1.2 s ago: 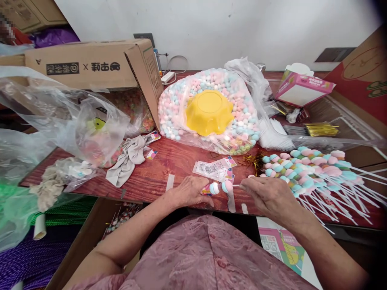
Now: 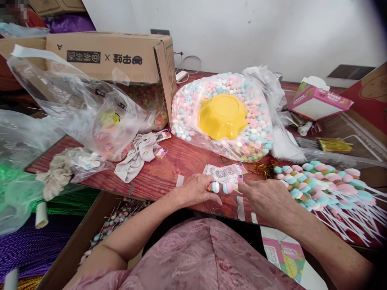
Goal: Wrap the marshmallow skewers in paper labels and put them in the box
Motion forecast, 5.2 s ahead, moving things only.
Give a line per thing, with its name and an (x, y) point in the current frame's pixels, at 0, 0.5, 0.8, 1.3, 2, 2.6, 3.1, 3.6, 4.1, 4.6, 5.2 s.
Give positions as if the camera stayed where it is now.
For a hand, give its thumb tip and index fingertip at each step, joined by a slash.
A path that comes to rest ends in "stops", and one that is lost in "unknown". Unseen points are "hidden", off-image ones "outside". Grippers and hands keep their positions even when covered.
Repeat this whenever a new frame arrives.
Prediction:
pastel marshmallow skewer: (219, 188) (221, 185) (216, 192) (213, 200) (211, 214) (206, 212) (216, 197) (239, 188) (228, 188) (215, 190) (222, 186)
printed clear wrapper sleeve: (210, 188) (210, 187) (210, 193) (206, 204) (204, 216) (200, 216) (210, 203) (227, 187) (219, 186) (215, 190) (219, 187)
left hand: (224, 204)/(217, 188) (214, 199)/(217, 185) (218, 209)/(212, 200) (217, 224)/(221, 201) (213, 233)/(218, 212) (209, 231)/(214, 212) (217, 213)/(225, 188) (236, 209)/(239, 174) (214, 184)/(214, 183) (217, 194)/(215, 191) (211, 188)/(212, 184)
right hand: (255, 194)/(247, 195) (246, 186)/(249, 191) (242, 194)/(240, 199) (230, 197)/(230, 198) (224, 214)/(223, 213) (216, 207)/(215, 208) (229, 190)/(224, 194) (264, 196)/(257, 193) (243, 191)/(241, 199) (229, 194)/(222, 195) (238, 187)/(238, 191)

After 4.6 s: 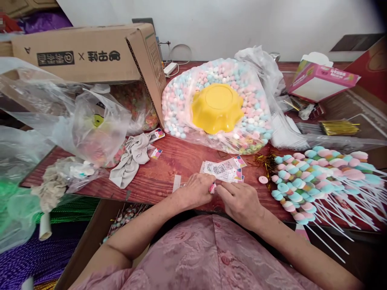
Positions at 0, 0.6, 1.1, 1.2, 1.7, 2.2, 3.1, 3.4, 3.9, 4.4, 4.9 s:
pastel marshmallow skewer: (212, 188) (220, 183) (217, 181) (216, 182) (217, 187) (217, 190) (215, 199) (209, 199) (220, 200) (222, 200) (219, 181)
printed clear wrapper sleeve: (212, 188) (216, 184) (213, 182) (212, 183) (213, 187) (217, 190) (215, 201) (208, 200) (212, 193) (216, 188) (219, 182)
left hand: (214, 192)/(212, 188) (208, 186)/(209, 182) (210, 187)/(208, 180) (217, 193)/(212, 183) (231, 206)/(228, 190) (237, 205)/(234, 197) (223, 179)/(219, 192) (223, 186)/(215, 193) (222, 203)/(218, 206) (223, 204)/(219, 209) (229, 165)/(224, 171)
right hand: (226, 191)/(219, 193) (236, 183)/(236, 187) (242, 179)/(242, 184) (239, 181)/(236, 185) (244, 180)/(233, 185) (227, 185)/(220, 190) (225, 181)/(224, 186) (230, 181)/(223, 180) (225, 197)/(227, 205) (228, 201)/(230, 209) (246, 168)/(244, 171)

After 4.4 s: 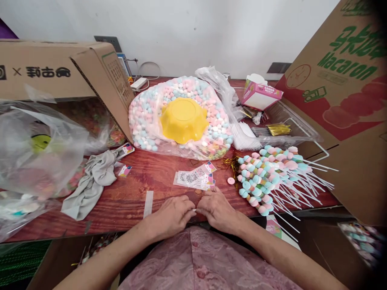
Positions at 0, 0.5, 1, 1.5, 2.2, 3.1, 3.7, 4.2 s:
pastel marshmallow skewer: (194, 210) (190, 190) (193, 195) (187, 202) (192, 199) (192, 197) (173, 235) (171, 243)
printed clear wrapper sleeve: (186, 198) (189, 192) (192, 196) (186, 205) (192, 199) (192, 197) (172, 235) (169, 242)
gold twist tie: hidden hidden hidden (199, 193) (196, 189) (191, 191) (192, 221) hidden
left hand: (195, 214)/(192, 220) (197, 174)/(194, 179) (201, 180)/(199, 188) (194, 186)/(193, 191) (196, 187)/(199, 194) (196, 193)/(194, 204) (196, 243)/(189, 240) (189, 261)/(185, 252)
right hand: (200, 209)/(203, 218) (215, 173)/(214, 177) (205, 185)/(200, 174) (204, 194)/(203, 199) (202, 187)/(194, 188) (196, 197)/(197, 197) (206, 233)/(191, 236) (196, 244)/(191, 248)

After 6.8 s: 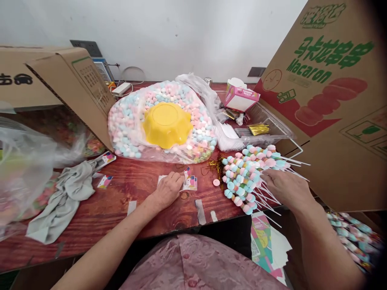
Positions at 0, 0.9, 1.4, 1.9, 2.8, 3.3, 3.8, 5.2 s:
pastel marshmallow skewer: hidden (220, 178) (199, 187) (192, 192) (185, 196) (181, 203) (180, 209) (171, 203)
printed clear wrapper sleeve: (186, 183) (182, 190) (180, 190) (178, 195) (174, 200) (174, 205) (175, 210) (166, 203)
left hand: (178, 183)/(182, 183) (173, 191)/(174, 195) (175, 192)/(176, 195) (177, 197)/(178, 200) (186, 215)/(176, 197) (187, 219)/(178, 202) (191, 233)/(185, 211) (163, 201)/(163, 198)
right hand: (266, 176)/(265, 181) (239, 190)/(238, 190) (226, 190)/(223, 192) (220, 193)/(212, 194) (210, 196)/(206, 197) (209, 203)/(198, 205) (202, 206)/(193, 207) (183, 204)/(191, 214)

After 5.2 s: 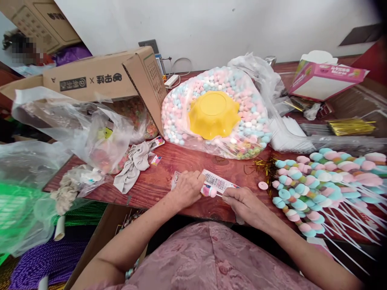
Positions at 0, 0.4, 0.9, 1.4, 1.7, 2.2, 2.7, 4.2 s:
pastel marshmallow skewer: (210, 192) (208, 192) (208, 191) (208, 191) (207, 205) (210, 190) (211, 202) (191, 193)
printed clear wrapper sleeve: (206, 190) (208, 193) (207, 192) (208, 191) (205, 206) (209, 191) (210, 204) (190, 195)
left hand: (202, 188)/(202, 185) (207, 194)/(206, 191) (211, 204)/(207, 198) (213, 199)/(213, 194) (218, 193)/(215, 193) (213, 177)/(212, 182) (212, 183)/(213, 193) (201, 176)/(201, 182)
right hand: (224, 196)/(231, 208) (224, 196)/(219, 199) (224, 193)/(221, 199) (215, 188)/(214, 192) (225, 185)/(220, 188) (216, 182)/(214, 185) (215, 182)/(210, 184) (226, 163)/(225, 167)

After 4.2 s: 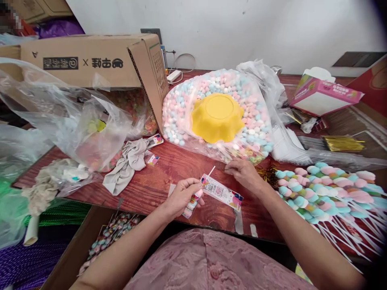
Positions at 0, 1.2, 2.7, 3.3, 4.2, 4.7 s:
pastel marshmallow skewer: (193, 201) (211, 200) (219, 200) (212, 190) hidden hidden
printed clear wrapper sleeve: (192, 203) (210, 202) (219, 200) (212, 192) hidden hidden
printed clear wrapper sleeve: (221, 192) (221, 192) (221, 192) (221, 192) (221, 192) (241, 190)
left hand: (206, 184)/(203, 189) (220, 191)/(216, 199) (220, 215)/(211, 218) (218, 207)/(219, 179) (210, 208)/(214, 206) (221, 191)/(224, 190)
right hand: (228, 169)/(226, 173) (223, 198)/(222, 194) (224, 210)/(222, 215) (218, 196)/(216, 201) (249, 222)/(239, 220) (355, 226)/(348, 230)

